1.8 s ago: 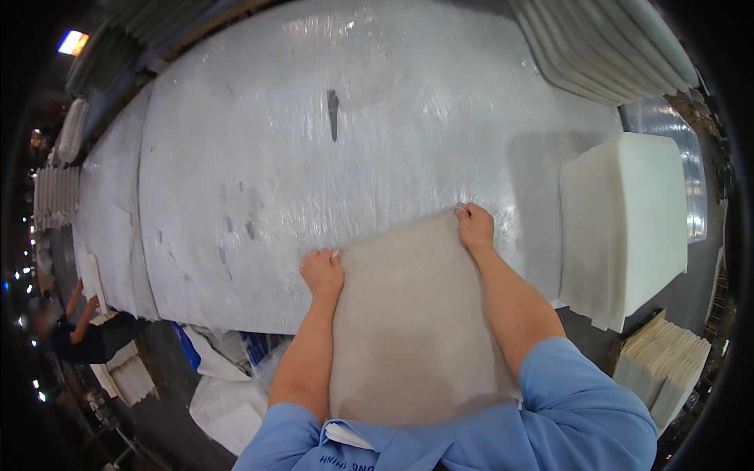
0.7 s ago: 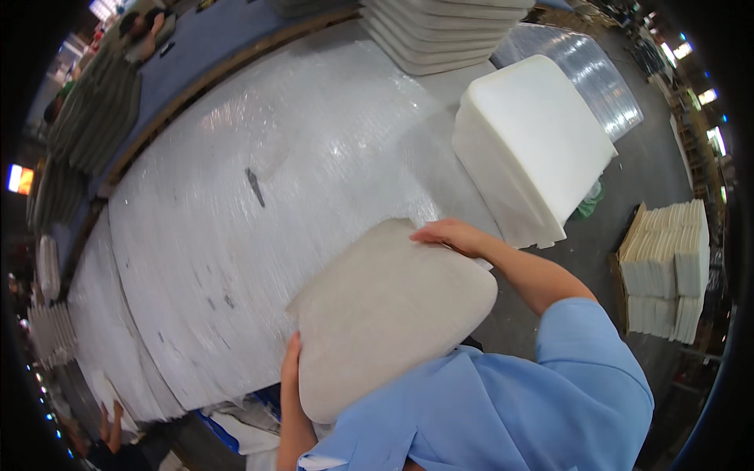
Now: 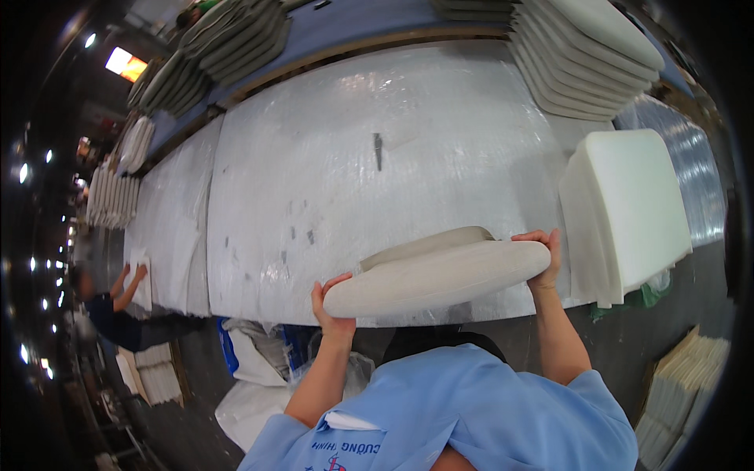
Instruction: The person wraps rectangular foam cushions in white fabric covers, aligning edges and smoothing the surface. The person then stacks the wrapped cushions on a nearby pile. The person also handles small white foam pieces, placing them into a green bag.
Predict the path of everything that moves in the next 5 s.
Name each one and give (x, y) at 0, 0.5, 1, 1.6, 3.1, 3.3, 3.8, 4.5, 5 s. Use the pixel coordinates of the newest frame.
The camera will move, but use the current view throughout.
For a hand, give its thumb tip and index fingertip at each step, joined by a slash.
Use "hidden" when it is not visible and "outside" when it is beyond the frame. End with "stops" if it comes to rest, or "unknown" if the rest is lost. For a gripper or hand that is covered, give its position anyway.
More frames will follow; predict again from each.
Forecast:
fabric-covered cushion: (434, 273) (412, 272) (421, 276) (374, 273) (413, 324) (414, 321) (399, 322) stops
left hand: (315, 282)/(345, 275) (300, 227)/(324, 208) (438, 297)/(409, 271) (346, 280)/(344, 231) (405, 276)/(403, 257) (395, 266)/(392, 245) (387, 261)/(381, 259) (387, 255)/(381, 254) (353, 257)/(348, 258)
right hand: (558, 227)/(523, 239) (509, 292)/(487, 278) (458, 262)/(442, 255) (501, 285)/(485, 275) (460, 252)/(461, 247) (454, 256)/(456, 251) (436, 247)/(443, 250) (440, 240)/(445, 245) (466, 241)/(467, 245)

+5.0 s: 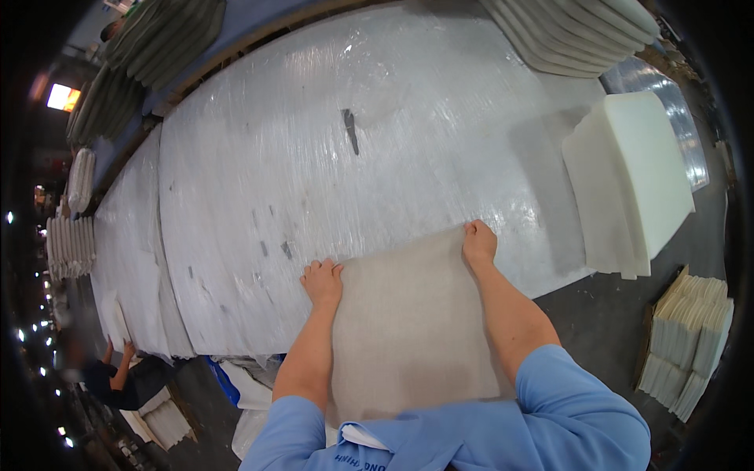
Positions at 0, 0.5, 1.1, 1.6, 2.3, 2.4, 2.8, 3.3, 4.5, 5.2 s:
fabric-covered cushion: (412, 330) (411, 332) (420, 332) (416, 331) (399, 292) (397, 291) (402, 290) (438, 270) (502, 264) (476, 247)
left hand: (339, 265)/(332, 267) (361, 285)/(354, 271) (372, 284)/(371, 272) (276, 350)/(300, 331) (264, 303)/(296, 294) (266, 303)/(297, 294) (278, 294)/(310, 294) (285, 221)/(308, 224) (491, 307)/(493, 243) unknown
right hand: (468, 223)/(468, 227) (439, 243)/(440, 228) (420, 277)/(416, 261) (558, 285)/(510, 300) (524, 228)/(486, 251) (515, 226)/(481, 251) (480, 229)/(462, 245) (557, 317)/(553, 258) (524, 324)/(536, 244) (501, 221)/(518, 168)

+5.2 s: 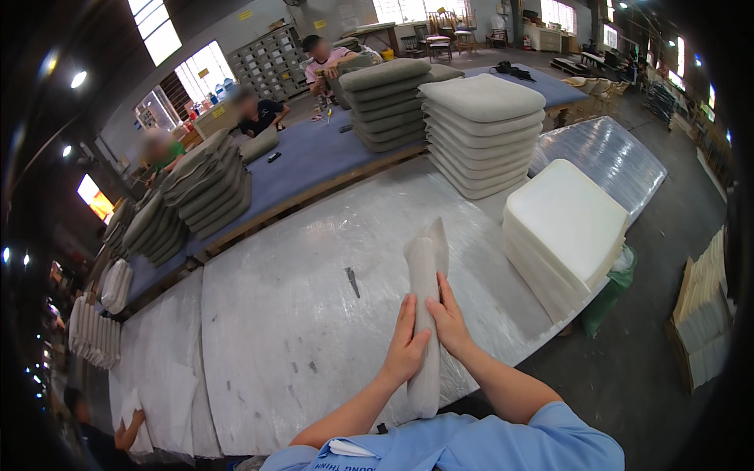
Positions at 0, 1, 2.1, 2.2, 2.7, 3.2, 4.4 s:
fabric-covered cushion: (425, 320) (433, 319) (431, 316) (424, 317) (428, 315) (424, 316) (405, 353)
right hand: (431, 300)/(440, 273) (417, 224)/(429, 230) (447, 231)/(432, 234) (443, 230)/(427, 233) (437, 234)/(426, 247) (440, 214)/(436, 228) (474, 292)/(458, 298)

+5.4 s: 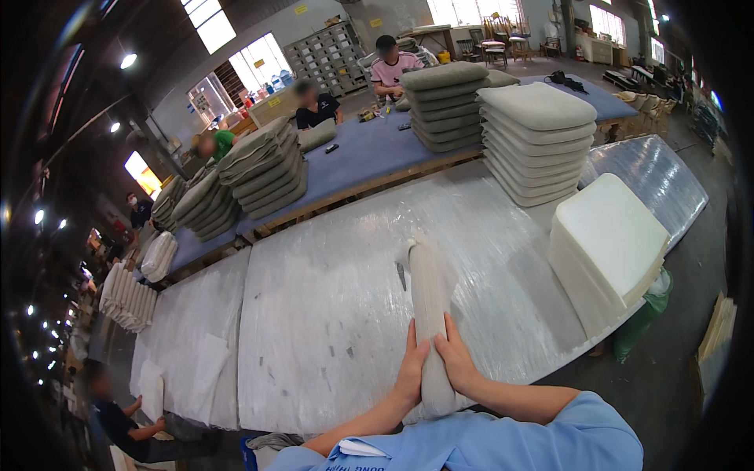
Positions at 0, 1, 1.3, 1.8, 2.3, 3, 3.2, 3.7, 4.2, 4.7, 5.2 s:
fabric-covered cushion: (432, 327) (442, 332) (450, 329) (448, 325) (446, 320) (454, 317) (457, 317) (451, 316) stops
left hand: (425, 340)/(416, 321) (423, 244)/(419, 241) (424, 254)/(427, 238) (414, 251)/(416, 247) (415, 239)/(418, 248) (423, 236)/(422, 245) (425, 237)/(424, 247) (428, 247)/(426, 248) (427, 241)/(427, 248) (428, 243)/(427, 248) (423, 232)/(428, 247)
right hand: (439, 335)/(444, 313) (453, 299)/(450, 284) (454, 244)/(440, 222) (449, 241)/(443, 234) (443, 235)/(435, 243) (452, 233)/(446, 248) (451, 233)/(444, 246) (443, 234)/(438, 243) (437, 232)/(436, 242) (438, 229)/(440, 240) (436, 226)/(434, 238)

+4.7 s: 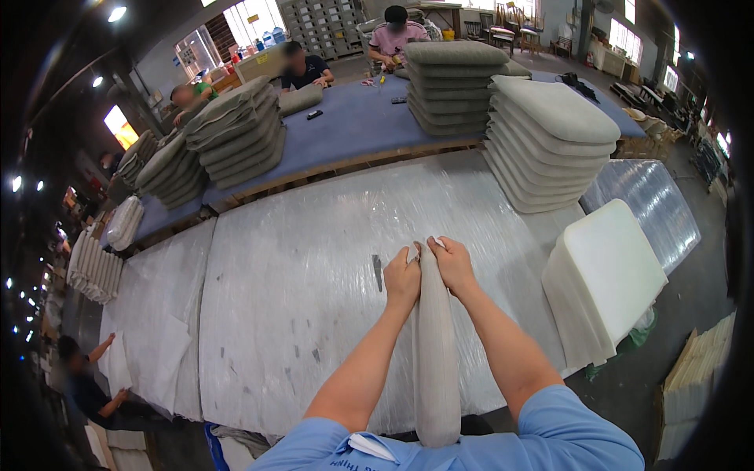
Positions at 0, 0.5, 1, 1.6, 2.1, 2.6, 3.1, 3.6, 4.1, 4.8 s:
fabric-covered cushion: (436, 344) (431, 343) (433, 346) (420, 348) (378, 370) (396, 391) (411, 417) (422, 427) (425, 426) (407, 405)
left hand: (414, 255)/(412, 260) (410, 242)/(412, 258) (412, 241)/(414, 254) (432, 253)/(420, 244) (296, 306)/(307, 306) (317, 408)/(327, 401) (373, 444)/(371, 427) (392, 411)/(381, 398) (358, 395)/(358, 390) (298, 412)/(329, 409)
right hand: (428, 240)/(428, 253) (427, 238)/(423, 252) (419, 239)/(418, 251) (411, 237)/(410, 244) (467, 352)/(463, 356) (482, 322)/(474, 321) (469, 416)/(474, 397) (440, 397)/(449, 375) (450, 367)/(451, 361) (516, 343)/(486, 359)

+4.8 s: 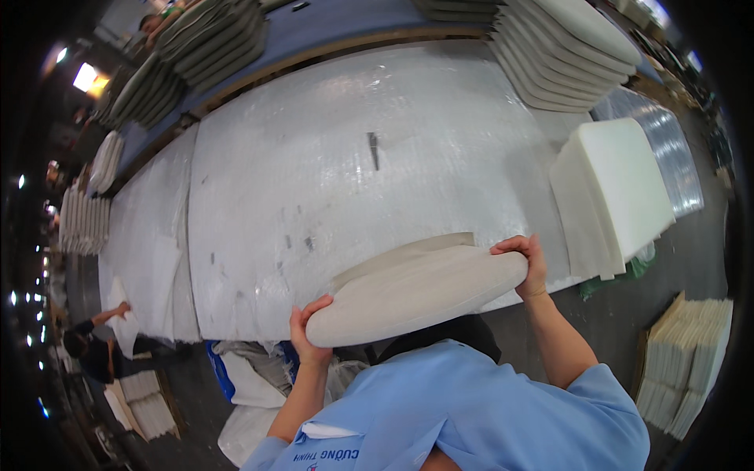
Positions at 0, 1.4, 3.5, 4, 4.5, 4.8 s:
fabric-covered cushion: (415, 292) (488, 308) (589, 15) stops
left hand: (292, 307)/(326, 301) (410, 300)/(427, 303) (451, 319)/(433, 309) (466, 304)/(449, 295) (463, 289)/(452, 277) (525, 281)/(515, 271)
right hand: (534, 231)/(500, 246) (568, 304)/(556, 297) (612, 32)/(613, 39) (624, 56)/(617, 56) (654, 310)/(650, 310) (607, 316)/(604, 315)

